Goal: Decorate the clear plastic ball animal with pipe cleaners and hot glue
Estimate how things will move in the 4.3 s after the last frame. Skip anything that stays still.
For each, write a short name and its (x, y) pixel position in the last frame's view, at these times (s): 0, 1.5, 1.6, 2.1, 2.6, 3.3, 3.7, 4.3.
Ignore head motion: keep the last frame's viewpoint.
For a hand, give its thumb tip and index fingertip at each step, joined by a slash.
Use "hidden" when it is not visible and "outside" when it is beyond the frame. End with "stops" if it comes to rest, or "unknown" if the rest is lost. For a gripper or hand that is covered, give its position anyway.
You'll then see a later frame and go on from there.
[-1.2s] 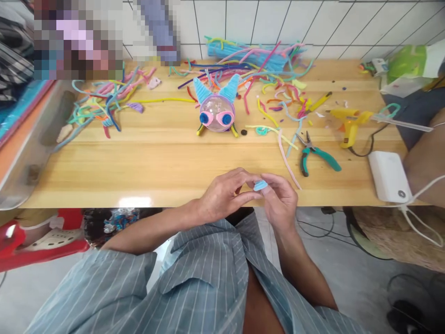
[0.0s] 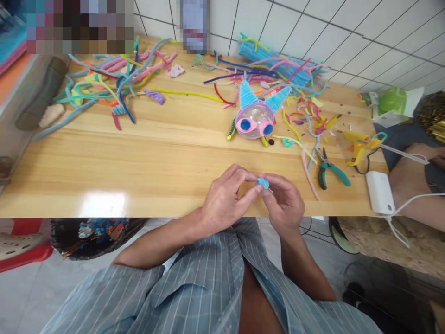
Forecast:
small light blue pipe cleaner coil: (263, 183) (268, 187) (268, 187) (268, 188) (267, 188) (266, 190) (268, 192) (270, 191)
left hand: (260, 184)/(256, 182) (262, 188)/(269, 185) (261, 188)/(269, 185) (264, 190)/(267, 186) (262, 189)/(265, 188) (261, 188)/(262, 192) (262, 192)/(268, 196) (264, 198)/(270, 192)
right hand: (260, 189)/(261, 178) (263, 189)/(264, 181) (263, 190)/(264, 182) (264, 191)/(267, 183) (263, 191)/(267, 185) (261, 193)/(266, 188) (260, 196)/(265, 188) (268, 195)/(268, 186)

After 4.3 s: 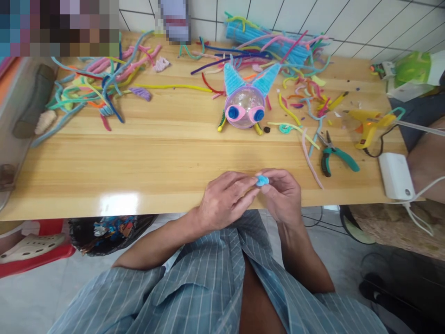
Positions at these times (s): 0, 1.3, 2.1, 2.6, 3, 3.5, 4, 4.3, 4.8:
small light blue pipe cleaner coil: (262, 181) (263, 170) (246, 159) (243, 157) (239, 152) (237, 155) (239, 160) stops
yellow hot glue gun: (371, 122) (371, 122) (371, 122) (371, 122) (371, 122) (373, 117) (346, 112) (303, 128) (286, 133)
left hand: (255, 189)/(260, 182) (253, 178)/(249, 173) (243, 157)/(243, 158) (241, 159)/(236, 159) (234, 152)/(236, 152) (235, 157)/(235, 153) (236, 160)/(234, 160) stops
right hand: (259, 185)/(262, 176) (258, 174)/(260, 166) (257, 169)/(260, 156) (259, 169)/(260, 160) (356, 142)/(373, 135) (358, 115)/(367, 128) (306, 122)/(316, 109) (291, 134)/(290, 121) (285, 140)/(279, 130)

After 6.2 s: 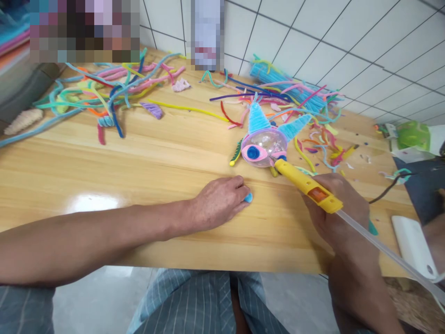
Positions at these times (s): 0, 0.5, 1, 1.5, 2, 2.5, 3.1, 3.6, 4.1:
small light blue pipe cleaner coil: (248, 198) (248, 198) (248, 198) (247, 195) (250, 179) (264, 164) (282, 185) (278, 183) (291, 172)
yellow hot glue gun: (308, 187) (307, 186) (328, 184) (426, 160) (382, 178) (384, 181) stops
left hand: (247, 200)/(241, 198) (247, 200)/(242, 198) (247, 201)/(244, 198) (245, 197)/(245, 195) (245, 182)/(250, 175) (262, 167)/(264, 156) (287, 196)/(283, 179) (289, 199)/(273, 190) (266, 182)/(264, 171)
right hand: (304, 188)/(302, 186) (303, 188)/(300, 182) (304, 189)/(309, 181) (386, 164)/(393, 169) (361, 174)/(371, 187) (324, 180)/(327, 171) (286, 182)/(286, 183) (274, 189)/(277, 177) (288, 178)/(292, 166)

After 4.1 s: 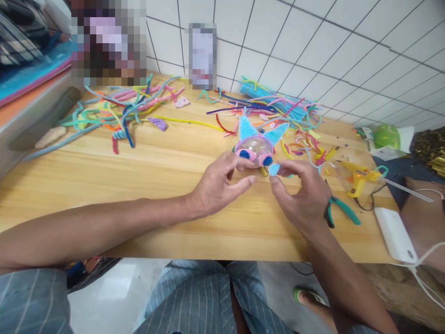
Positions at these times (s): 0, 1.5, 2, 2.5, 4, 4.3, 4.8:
small light blue pipe cleaner coil: (274, 169) (261, 158) (261, 160) (260, 161) (254, 159) stops
left hand: (254, 178)/(253, 169) (258, 165)/(249, 141) (258, 166)/(249, 141) (252, 166)/(246, 139) (252, 171)/(243, 138) (256, 168)/(244, 138) (261, 158)/(242, 139)
right hand: (272, 174)/(273, 163) (261, 162)/(260, 156) (261, 165)/(263, 155) (258, 161)/(258, 158) (259, 166)/(266, 146) (253, 168)/(263, 147) (251, 167)/(262, 146)

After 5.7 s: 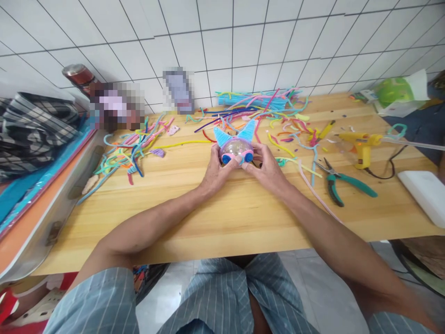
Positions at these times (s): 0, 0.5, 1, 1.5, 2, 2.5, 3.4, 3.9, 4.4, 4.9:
left hand: (242, 156)/(227, 144) (239, 156)/(227, 145) (240, 157)/(228, 145) (239, 157)/(229, 148) (240, 156)/(229, 147) (241, 157)/(230, 148) (215, 146)/(215, 142) (203, 140)/(205, 144) (241, 163)/(224, 138) (220, 135)/(216, 130)
right hand: (239, 163)/(246, 146) (236, 163)/(246, 145) (235, 162)/(247, 145) (234, 162)/(249, 146) (235, 163)/(248, 147) (236, 162)/(248, 147) (246, 160)/(255, 142) (255, 153)/(259, 142) (242, 161)/(251, 144) (244, 160)/(253, 144)

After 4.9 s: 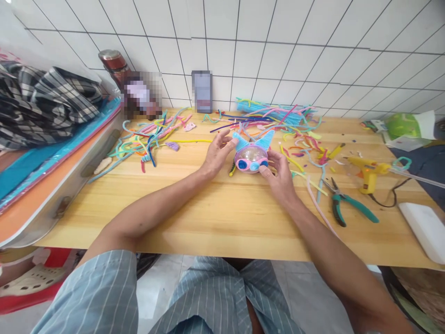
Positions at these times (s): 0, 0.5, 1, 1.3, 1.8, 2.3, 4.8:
left hand: (239, 139)/(234, 133) (243, 134)/(239, 144) (248, 141)/(243, 147) (248, 142)/(244, 147) (248, 147)/(245, 150) (247, 149)/(246, 148) (250, 194)/(254, 197)
right hand: (257, 167)/(267, 153) (258, 166)/(265, 152) (274, 148)/(274, 142) (271, 134)/(271, 140) (264, 146)/(267, 150) (263, 146)/(263, 147) (300, 155)/(296, 158)

